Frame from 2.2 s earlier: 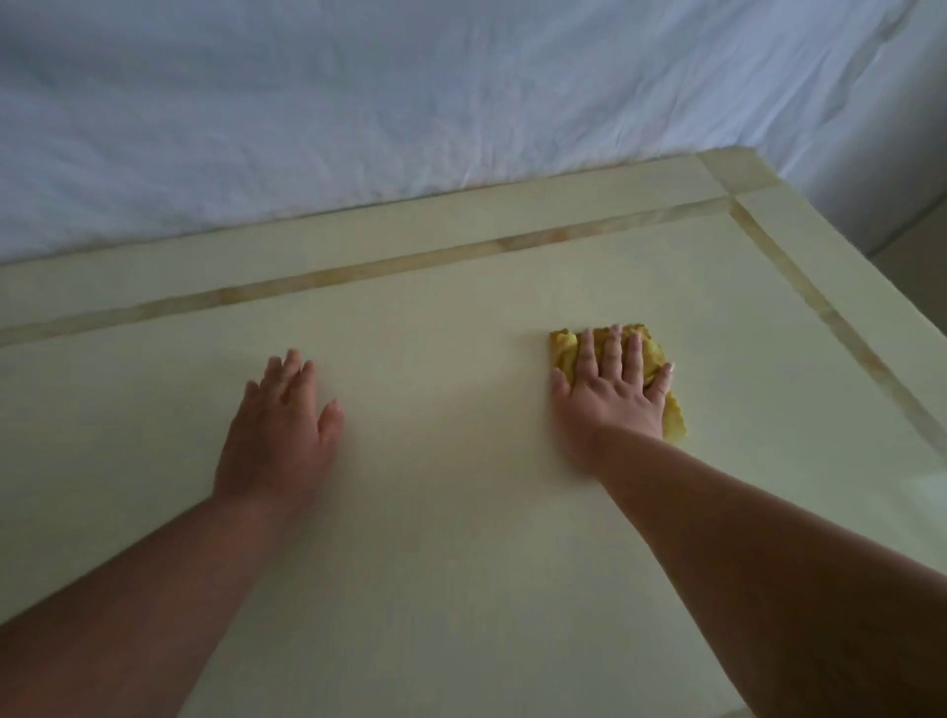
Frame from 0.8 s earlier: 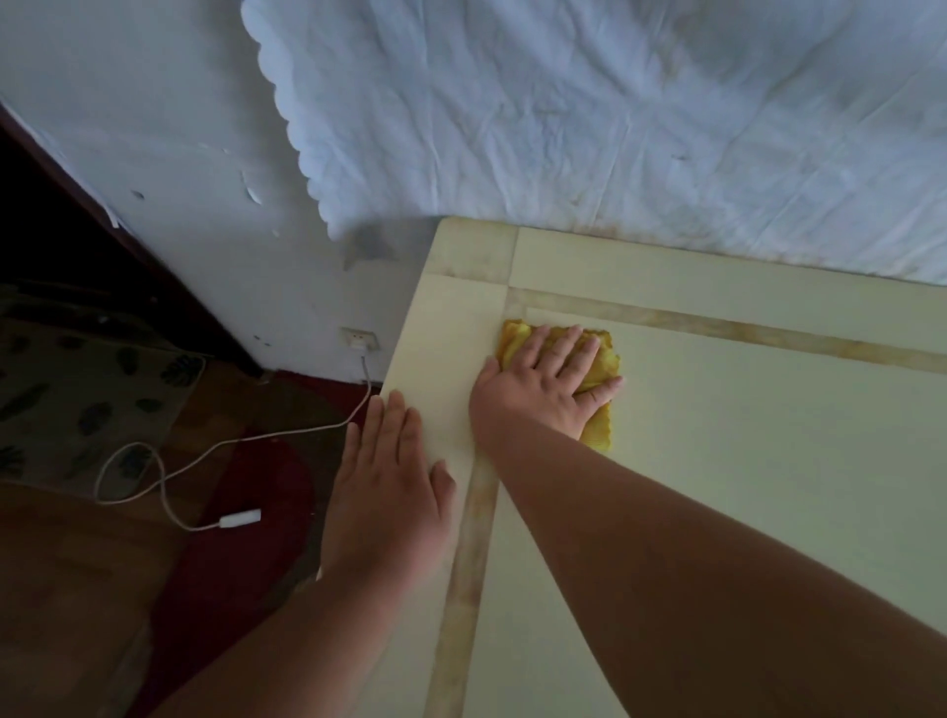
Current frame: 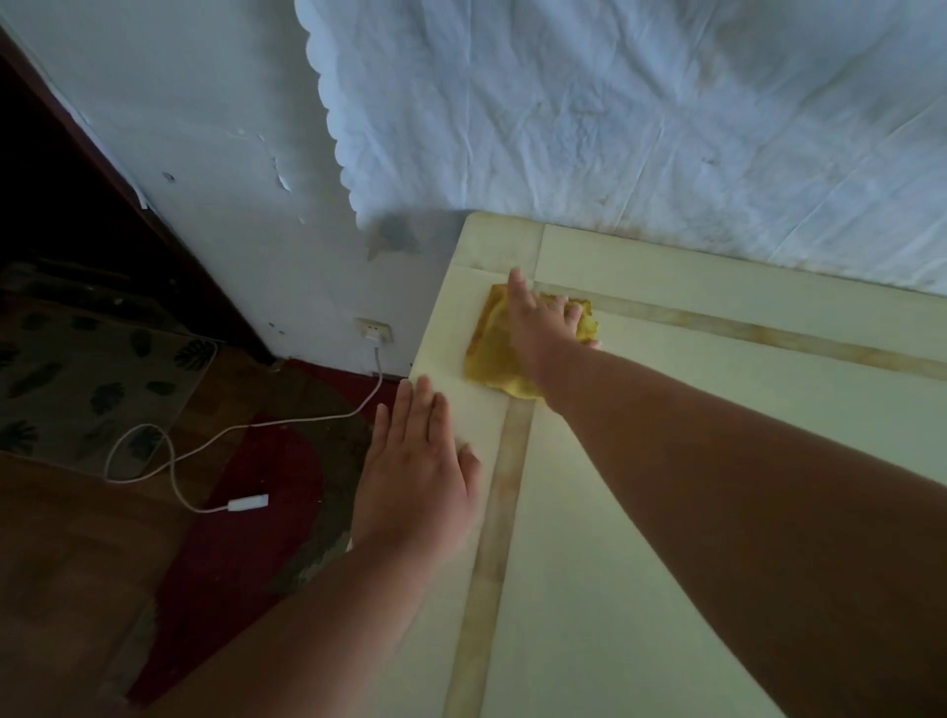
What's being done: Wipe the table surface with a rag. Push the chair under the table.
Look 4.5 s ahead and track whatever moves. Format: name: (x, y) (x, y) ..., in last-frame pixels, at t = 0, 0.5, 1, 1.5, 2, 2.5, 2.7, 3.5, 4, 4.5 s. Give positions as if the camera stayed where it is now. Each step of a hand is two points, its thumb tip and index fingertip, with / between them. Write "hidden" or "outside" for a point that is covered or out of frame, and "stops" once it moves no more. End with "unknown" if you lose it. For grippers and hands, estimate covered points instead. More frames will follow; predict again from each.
left hand: (462, 444)/(433, 394) (467, 450)/(436, 439) outside/(398, 697) outside (207, 533)/(247, 553) unknown
right hand: (509, 282)/(527, 286) (804, 392)/(731, 426) outside outside outside unknown

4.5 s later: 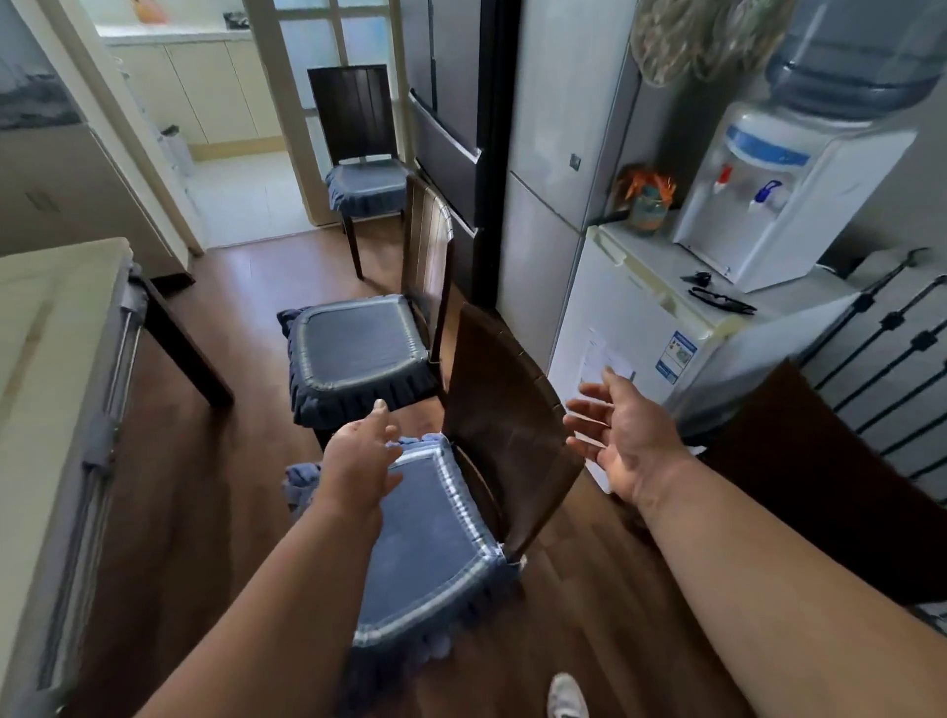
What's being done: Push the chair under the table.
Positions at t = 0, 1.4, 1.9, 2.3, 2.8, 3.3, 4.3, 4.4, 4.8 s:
wooden chair with blue cushion: (444, 518) (472, 523) (432, 519) (376, 510) (295, 514) (202, 528) (102, 534) (97, 532) (109, 532)
left hand: (383, 406)/(395, 423) (509, 344)/(459, 334) (458, 349)/(409, 335) (389, 350)/(362, 352) (304, 366)/(285, 371) (211, 384)/(188, 386) (137, 409)/(128, 408) (137, 411)/(127, 408) (144, 413)/(126, 413)
right hand: (607, 373)/(579, 394) (538, 437)/(528, 413) (465, 449)/(461, 415) (392, 447)/(397, 410) (297, 466)/(312, 425) (191, 483)/(220, 437) (92, 498)/(151, 461) (89, 501)/(149, 462) (163, 433)/(198, 435)

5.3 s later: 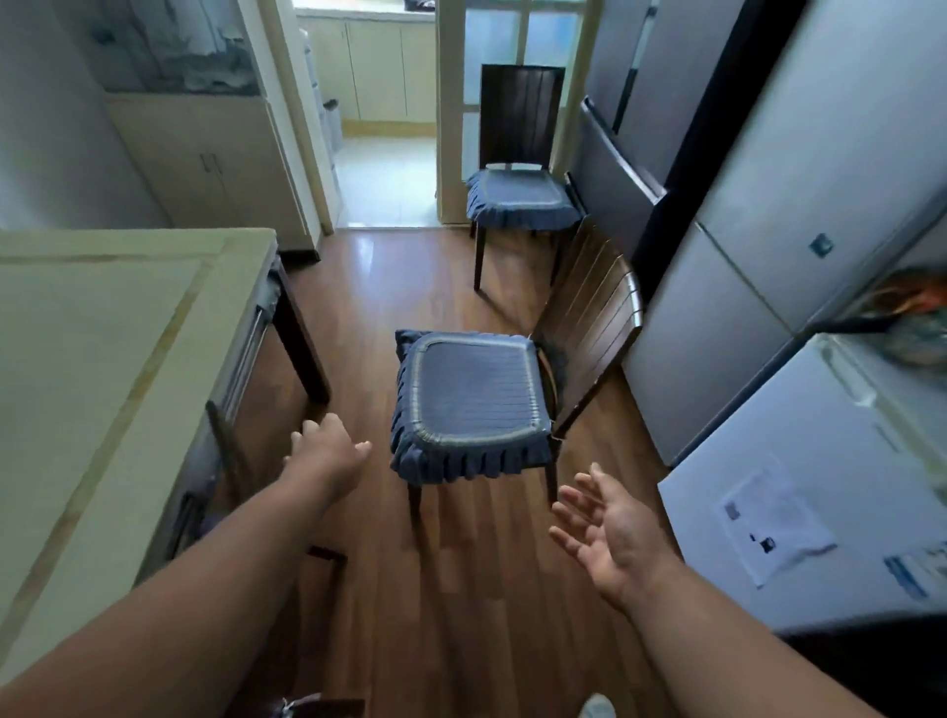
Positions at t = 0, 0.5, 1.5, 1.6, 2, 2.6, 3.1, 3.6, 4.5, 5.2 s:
wooden chair with blue cushion: (500, 392) (500, 392) (509, 378) (505, 374) (501, 383) (480, 384) (423, 386) (370, 392) (304, 392) (292, 399)
left hand: (367, 442)/(327, 421) (565, 321)/(522, 325) (656, 278)/(611, 282) (651, 282)/(610, 284) (633, 295)/(618, 296) (600, 305)/(596, 303) (532, 310)/(528, 311) (453, 305)/(453, 310) (342, 307)/(336, 323) (304, 317)/(291, 327)
right hand: (586, 470)/(569, 481) (739, 327)/(721, 337) (678, 283)/(660, 248) (660, 279)/(635, 237) (620, 274)/(594, 270) (589, 271)/(581, 277) (531, 281)/(527, 279) (458, 282)/(455, 282) (355, 287)/(357, 286) (312, 290)/(310, 280)

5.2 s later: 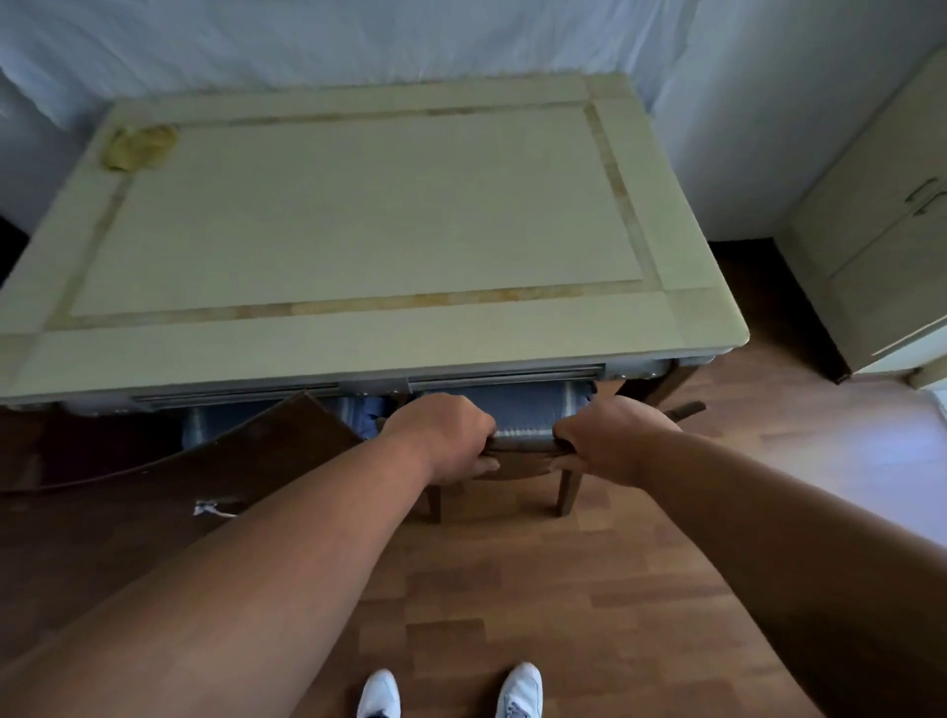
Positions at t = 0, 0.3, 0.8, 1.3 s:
wooden chair with blue cushion: (518, 429) (522, 415) (521, 406) (518, 415)
left hand: (496, 459)/(472, 445) (496, 439)/(474, 428) (497, 430)/(475, 421) (501, 432)/(461, 373)
right hand: (552, 459)/(576, 450) (551, 441)/(576, 429) (551, 432)/(574, 420) (541, 432)/(559, 412)

